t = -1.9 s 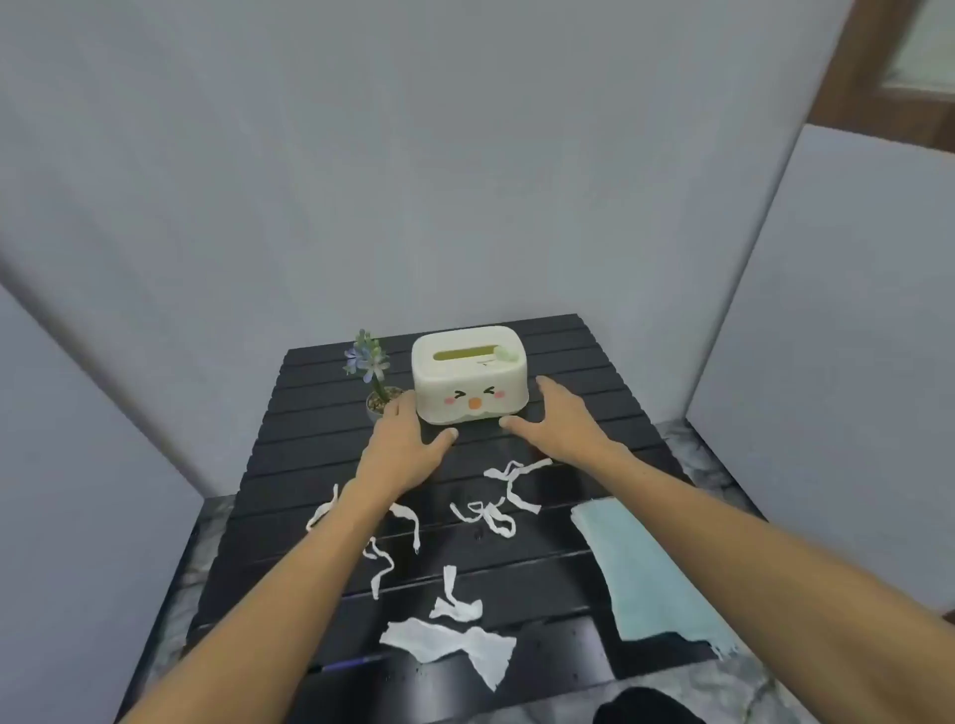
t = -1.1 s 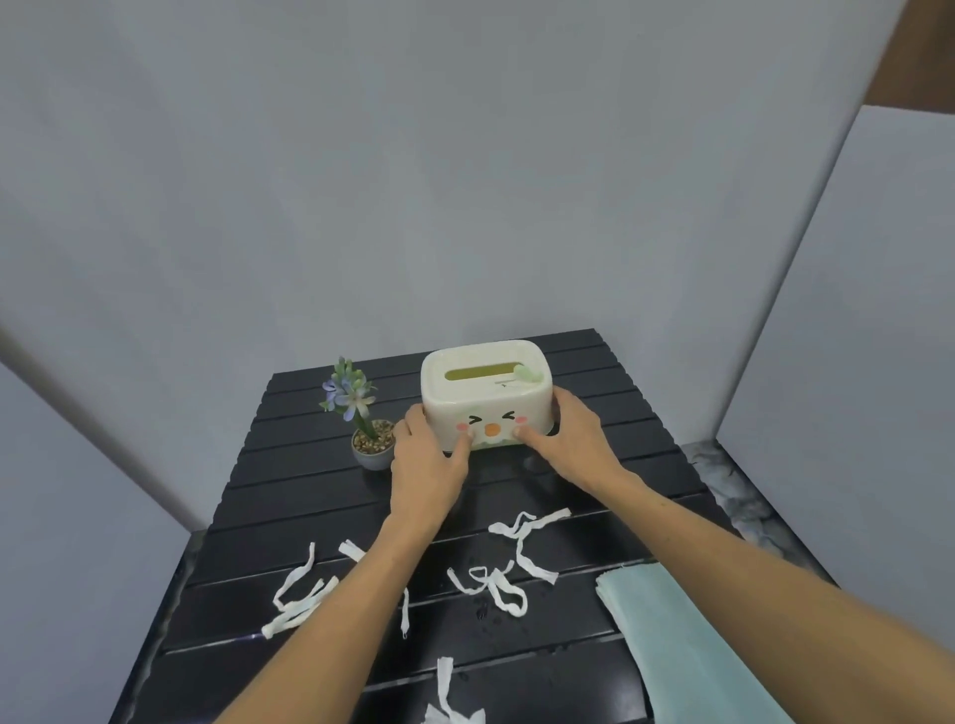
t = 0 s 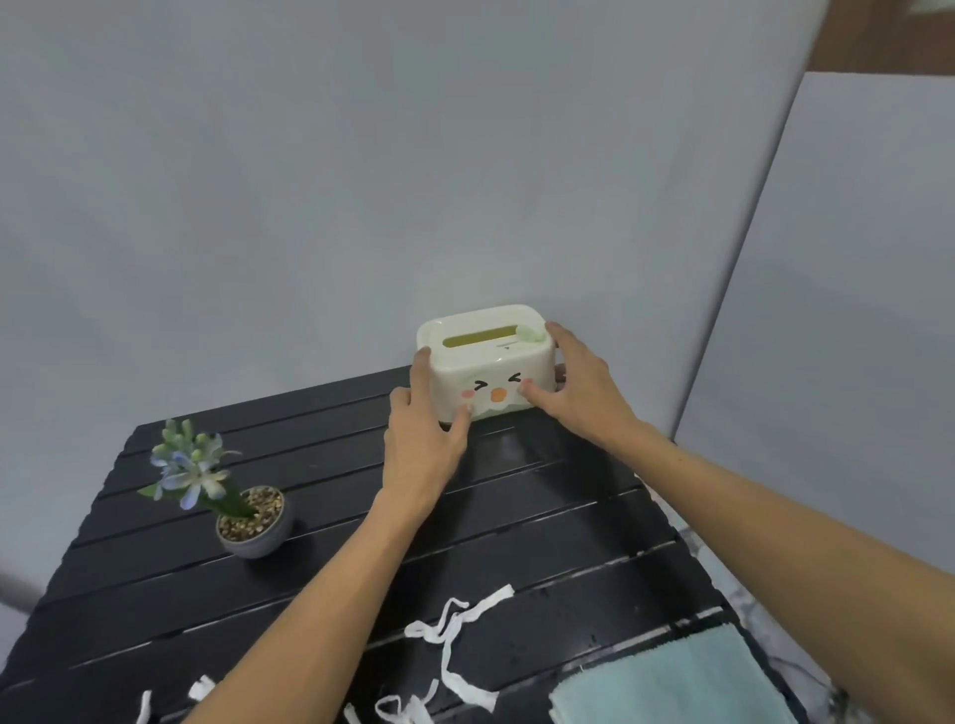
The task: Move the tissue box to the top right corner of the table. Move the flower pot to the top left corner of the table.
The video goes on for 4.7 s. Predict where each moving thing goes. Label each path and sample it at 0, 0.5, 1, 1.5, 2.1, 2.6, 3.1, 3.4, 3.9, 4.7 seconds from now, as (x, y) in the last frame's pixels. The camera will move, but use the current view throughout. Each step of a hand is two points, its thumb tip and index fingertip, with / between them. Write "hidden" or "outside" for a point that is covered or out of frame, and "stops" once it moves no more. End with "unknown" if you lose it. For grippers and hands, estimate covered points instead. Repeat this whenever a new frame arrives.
small gray pot with blue flowers: (239, 508) (239, 508) (239, 508) (239, 508) (239, 508) (239, 508) (307, 462) (367, 419) (395, 382) (391, 380)
left hand: (471, 394)/(426, 345) (474, 377)/(430, 331) (468, 404)/(418, 347) (411, 552)/(377, 508) (242, 631)/(212, 581) (268, 559)/(207, 500) (341, 490)/(306, 460) (399, 447)/(368, 419) (422, 410)/(395, 380) (413, 424)/(360, 375)
right hand: (520, 384)/(539, 328) (518, 369)/(541, 315) (519, 379)/(565, 318) (427, 513)/(459, 445) (288, 604)/(335, 523) (278, 602)/(329, 505) (372, 514)/(408, 445) (409, 482)/(440, 422) stops

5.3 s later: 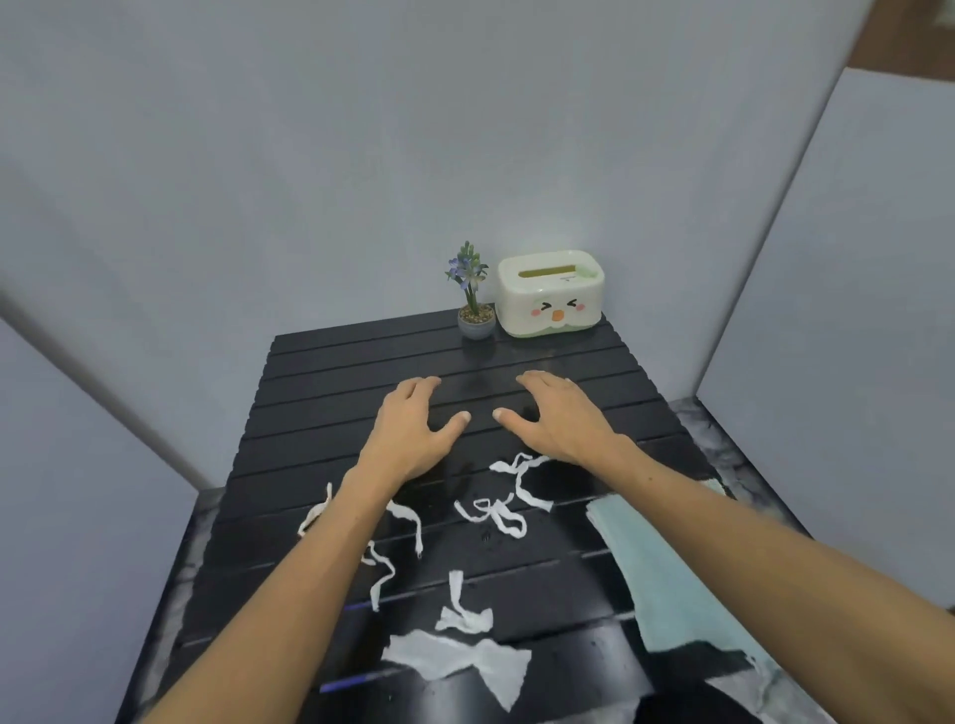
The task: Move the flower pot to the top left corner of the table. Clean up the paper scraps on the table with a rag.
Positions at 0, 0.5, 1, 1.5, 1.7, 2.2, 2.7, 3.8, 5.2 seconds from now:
light blue rag: (664, 582) (664, 582) (664, 582) (664, 582) (650, 531) (662, 538) (620, 555) (536, 572) (394, 600)
wide white paper scrap: (463, 658) (463, 658) (463, 658) (463, 658) (463, 658) (463, 658) (463, 658) (424, 636) (332, 620)
left hand: (465, 411)/(436, 375) (463, 547)/(426, 492) (506, 651)/(465, 576) (622, 689)/(572, 597) (618, 684)/(574, 600) (601, 708)/(553, 622) (552, 722)/(512, 635) (436, 720)/(358, 619) (294, 679)/(259, 608)
right hand: (497, 409)/(520, 375) (509, 511)/(530, 462) (558, 597)/(579, 528) (664, 575)/(683, 519) (661, 557)/(690, 497) (647, 556)/(652, 500) (592, 577)/(598, 522) (510, 603)/(509, 588) (354, 610)/(350, 632)

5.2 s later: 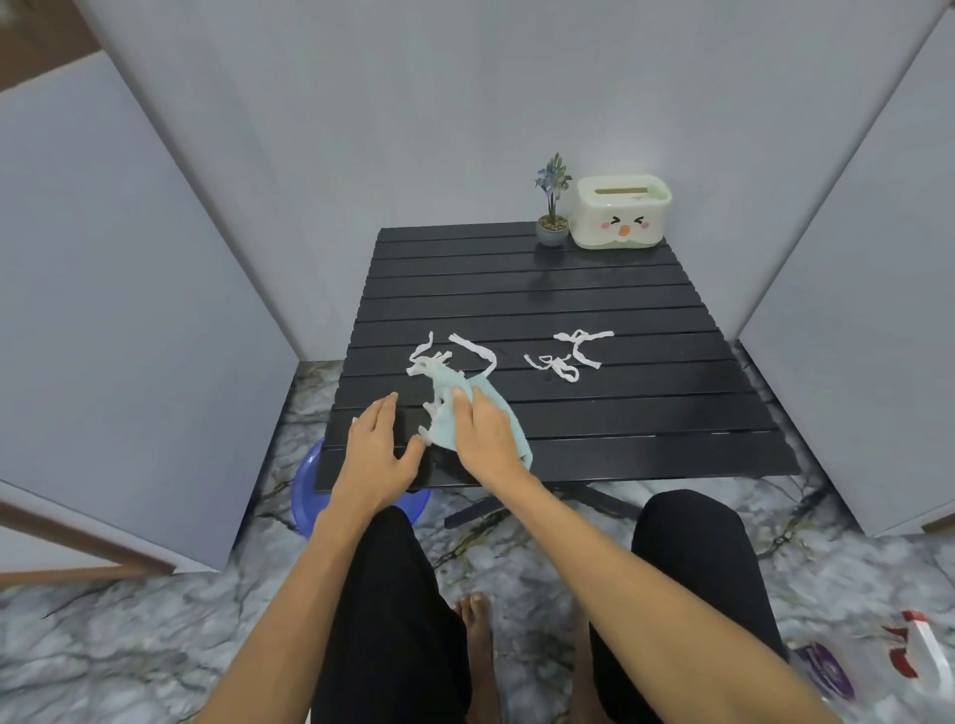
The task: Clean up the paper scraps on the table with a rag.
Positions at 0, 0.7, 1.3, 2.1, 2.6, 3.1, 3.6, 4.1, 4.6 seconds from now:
light blue rag: (475, 415) (649, 380) (555, 354) (487, 341) (460, 329) (453, 367) (537, 340) (538, 400) (551, 409)
wide white paper scrap: (433, 418) (433, 439) stops
looped white paper strip: (555, 366) (555, 366) (517, 386) (444, 404) (444, 404) hidden hidden hidden hidden
crumpled white paper strip: (427, 358) (427, 358) (427, 358) (427, 358) (415, 367) (441, 413) (442, 401) stops
left hand: (415, 434)/(392, 393) (428, 424)/(406, 389) (385, 420)/(362, 394) (375, 416)/(350, 390) (376, 414)/(350, 387) (373, 414)/(346, 389) (378, 415)/(352, 392) (390, 426)/(368, 395) (363, 428)/(342, 398)
right hand: (462, 391)/(453, 413) (629, 362)/(631, 367) (530, 351)/(533, 334) (501, 319)/(489, 336) (428, 333)/(425, 325) (438, 381)/(423, 373) (546, 333)/(537, 327) (523, 429)/(540, 386) (519, 411)/(534, 381)

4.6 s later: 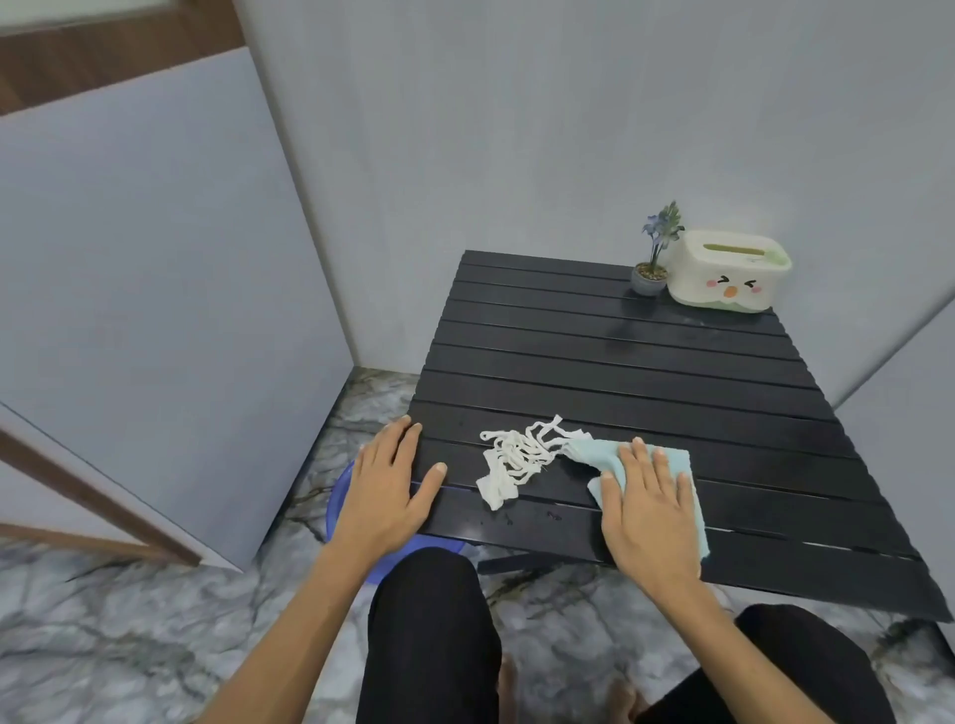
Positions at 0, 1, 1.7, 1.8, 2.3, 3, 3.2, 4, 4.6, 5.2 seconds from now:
light blue rag: (645, 481) (425, 436) (400, 373) (433, 363) (544, 440) (438, 471) (466, 501) (536, 430) (621, 430) (655, 489)
left hand: (438, 464)/(416, 424) (349, 448)/(332, 424) (348, 449)/(329, 425) (353, 448)/(333, 423) (395, 430)/(383, 402) (357, 437)/(345, 416) (401, 435)/(386, 409) (467, 432)/(455, 403) (473, 436)/(459, 405) (559, 442)/(544, 404)
right hand: (609, 476)/(626, 444) (400, 419)/(430, 401) (414, 345)/(405, 361) (450, 324)/(440, 339) (515, 430)/(515, 416) (406, 499)/(394, 467) (440, 533)/(423, 500) (491, 435)/(507, 394) (583, 416)/(609, 385) (622, 501)/(629, 445)

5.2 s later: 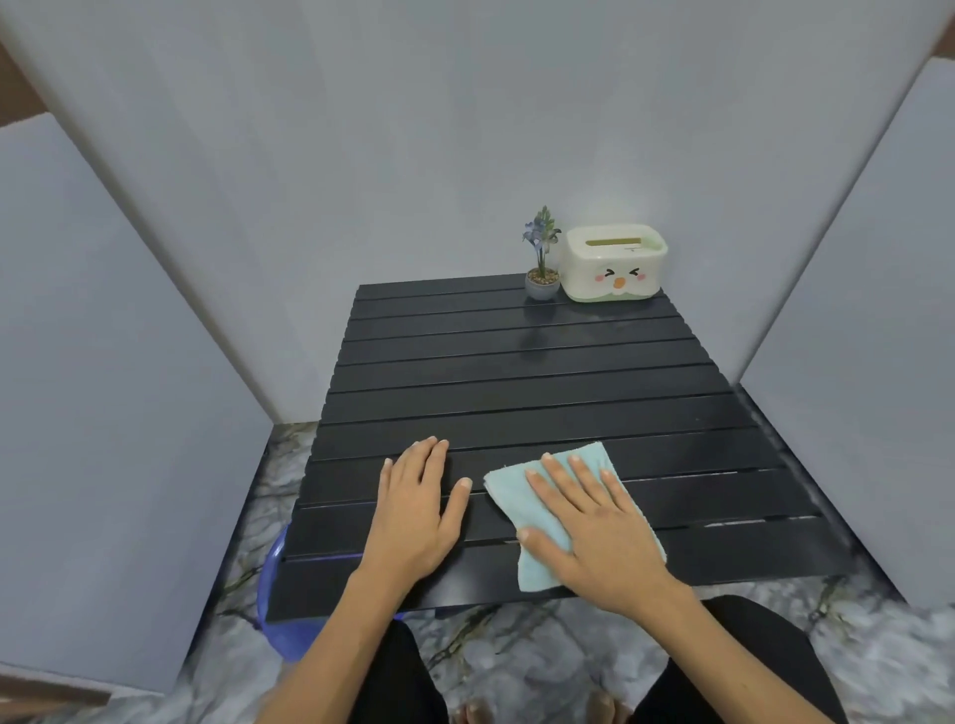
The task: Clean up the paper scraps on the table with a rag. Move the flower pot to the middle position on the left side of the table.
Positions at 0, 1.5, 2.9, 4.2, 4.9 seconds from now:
small gray pot with blue flowers: (542, 272) (542, 272) (542, 272) (543, 268) (464, 316)
light blue rag: (560, 508) (667, 444) (739, 475) stops
left hand: (460, 479)/(443, 439) (546, 503)/(517, 455) (554, 474)/(529, 422) (562, 289)/(540, 266) (487, 335)/(473, 319)
right hand: (529, 529)/(534, 463) (637, 429)/(662, 396) (636, 440)/(651, 386) (559, 341)/(567, 311) (539, 355)/(546, 324)

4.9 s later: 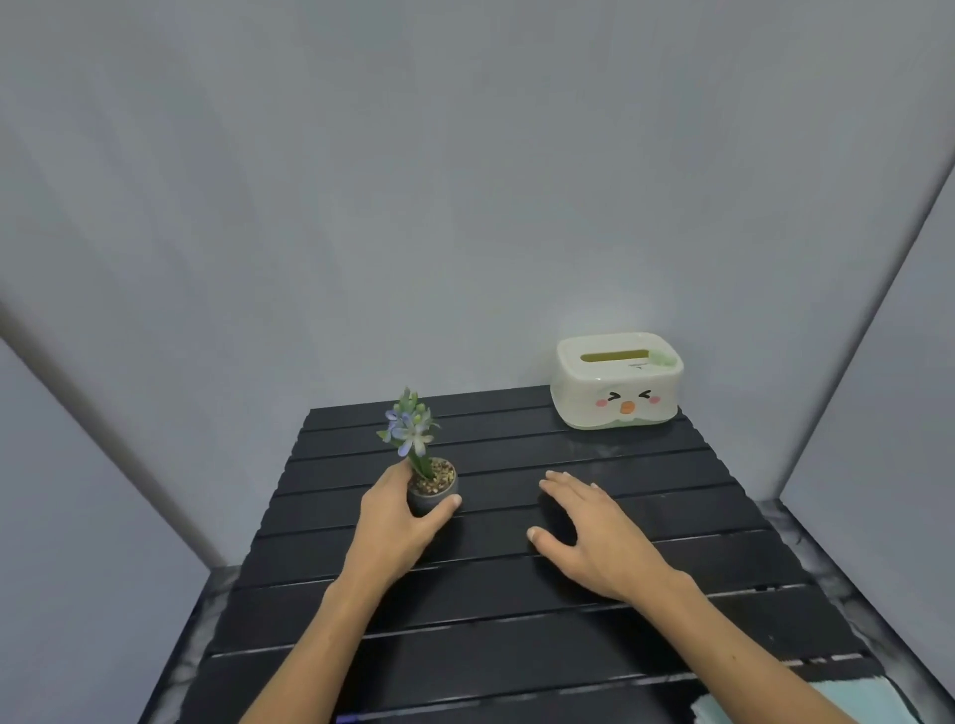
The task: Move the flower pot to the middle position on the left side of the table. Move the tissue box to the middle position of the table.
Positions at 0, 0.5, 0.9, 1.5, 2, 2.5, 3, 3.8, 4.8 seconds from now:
cream tissue box with cartoon face: (618, 382) (618, 382) (618, 382) (618, 382) (618, 382) (618, 382) (618, 382) (621, 381) (572, 470)
small gray pot with blue flowers: (427, 470) (409, 503) (421, 489) (429, 476) (420, 481) stops
left hand: (458, 496)/(440, 472) (442, 535)/(422, 503) (453, 520)/(432, 487) (459, 505)/(436, 476) (450, 510)/(428, 480) (433, 542)/(391, 477) (521, 578)/(479, 509) (609, 420)/(579, 391) (548, 519)/(516, 466)
right hand: (530, 526)/(539, 472) (516, 551)/(528, 490) (512, 540)/(527, 482) (509, 537)/(528, 478) (510, 539)/(529, 479) (513, 538)/(530, 480) (597, 510)/(622, 454) (635, 418)/(657, 393) (600, 529)/(638, 490)

